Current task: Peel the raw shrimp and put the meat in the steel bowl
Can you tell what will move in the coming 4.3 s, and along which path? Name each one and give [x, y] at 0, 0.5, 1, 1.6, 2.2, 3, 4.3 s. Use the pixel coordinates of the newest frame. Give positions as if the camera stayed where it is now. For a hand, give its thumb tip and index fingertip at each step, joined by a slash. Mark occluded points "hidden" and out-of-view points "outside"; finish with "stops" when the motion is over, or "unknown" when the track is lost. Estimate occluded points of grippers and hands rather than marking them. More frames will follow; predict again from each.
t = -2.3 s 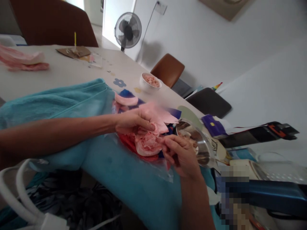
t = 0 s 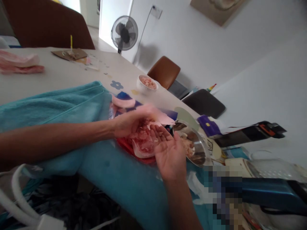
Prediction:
small bit of pink flesh: [152, 123] [155, 124] [157, 126] [158, 130] [155, 132] [153, 132] [158, 137]
right hand: [174, 128]/[163, 128] [203, 133]/[198, 131] [192, 131]/[200, 124] [162, 136]/[159, 132] [165, 136]/[164, 136] [202, 138]/[204, 129] [161, 138]/[156, 138]

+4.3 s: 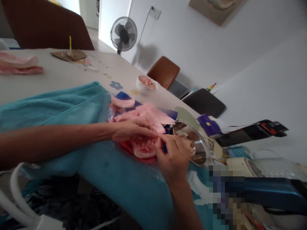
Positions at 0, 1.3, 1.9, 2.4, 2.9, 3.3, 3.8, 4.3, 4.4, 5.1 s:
small bit of pink flesh: [158, 136] [160, 135] [159, 133] [157, 135] [158, 134] [158, 134] [154, 136] [188, 132] hidden hidden
left hand: [158, 135]/[155, 139] [157, 133]/[160, 133] [159, 134]/[156, 133] [159, 136]/[156, 136] [157, 130]/[158, 135] [157, 131]/[157, 135] [158, 135]/[153, 139] [160, 129]/[155, 135] [159, 129]/[156, 135] [146, 94]/[142, 101]
right hand: [161, 137]/[156, 137] [164, 132]/[160, 139] [157, 136]/[160, 128] [156, 137]/[158, 135] [161, 137]/[159, 134] [167, 133]/[162, 135] [150, 138]/[152, 136] [190, 130]/[191, 128] [193, 130]/[194, 128] [170, 134]/[163, 145]

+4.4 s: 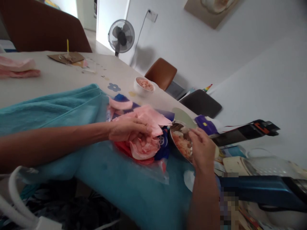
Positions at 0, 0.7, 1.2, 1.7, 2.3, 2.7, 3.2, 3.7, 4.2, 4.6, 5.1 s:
large pink pomelo section with membrane: [148, 118] [148, 118] [148, 118] [143, 118] [145, 117] [143, 112] [140, 112] [142, 113] stops
left hand: [156, 131]/[152, 137] [143, 97]/[138, 104] [137, 124]/[138, 118] [131, 124]/[138, 121] [144, 129]/[149, 117] [145, 127]/[149, 119] [139, 128]/[138, 122] [141, 130]/[146, 116] [142, 127]/[144, 119] [140, 129]/[143, 121] [141, 128]/[145, 118]
right hand: [190, 131]/[190, 129] [166, 135]/[160, 147] [166, 135]/[159, 142] [154, 137]/[148, 134] [155, 129]/[159, 122] [145, 122]/[152, 116] [143, 123]/[148, 116] [143, 123]/[149, 119] [143, 126]/[145, 115] [142, 127]/[145, 116] [143, 125]/[145, 113]

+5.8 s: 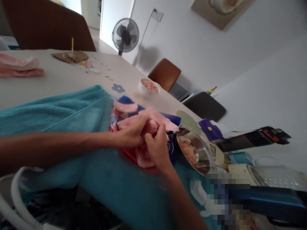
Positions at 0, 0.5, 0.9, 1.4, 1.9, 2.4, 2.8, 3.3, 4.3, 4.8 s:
left hand: [147, 137]/[153, 127] [148, 135]/[155, 121] [148, 137]/[150, 130] [148, 137]/[153, 128] [145, 137]/[157, 126] [149, 133]/[156, 124] [147, 121]/[147, 116] [147, 128]/[151, 120] [144, 124]/[146, 119] [156, 126]/[158, 122]
right hand: [148, 134]/[151, 121] [155, 132]/[153, 119] [159, 130]/[154, 120] [161, 128]/[154, 122] [163, 131]/[159, 123] [159, 128]/[159, 125] [162, 125]/[165, 128] [153, 132]/[156, 128] [160, 131]/[163, 128] [159, 127]/[159, 123]

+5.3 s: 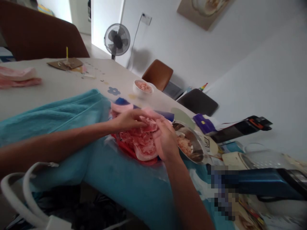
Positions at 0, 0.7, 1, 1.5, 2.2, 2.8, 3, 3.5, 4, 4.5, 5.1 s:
left hand: [148, 125]/[151, 120] [148, 121]/[145, 118] [147, 116]/[143, 115] [145, 114]/[142, 113] [141, 105]/[139, 105] [150, 122]/[146, 120] [159, 126]/[155, 126] [152, 131]/[157, 126] unknown

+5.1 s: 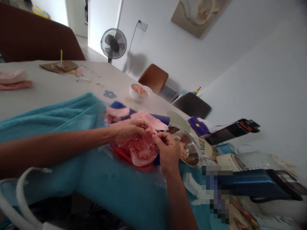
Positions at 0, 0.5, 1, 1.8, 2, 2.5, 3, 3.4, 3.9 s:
left hand: [149, 137]/[150, 131] [151, 136]/[151, 130] [152, 135]/[151, 134] [152, 137]/[153, 136] [152, 136]/[153, 137] [151, 139]/[152, 139] [151, 139]/[152, 139] [153, 133]/[153, 134] [154, 128]/[151, 132]

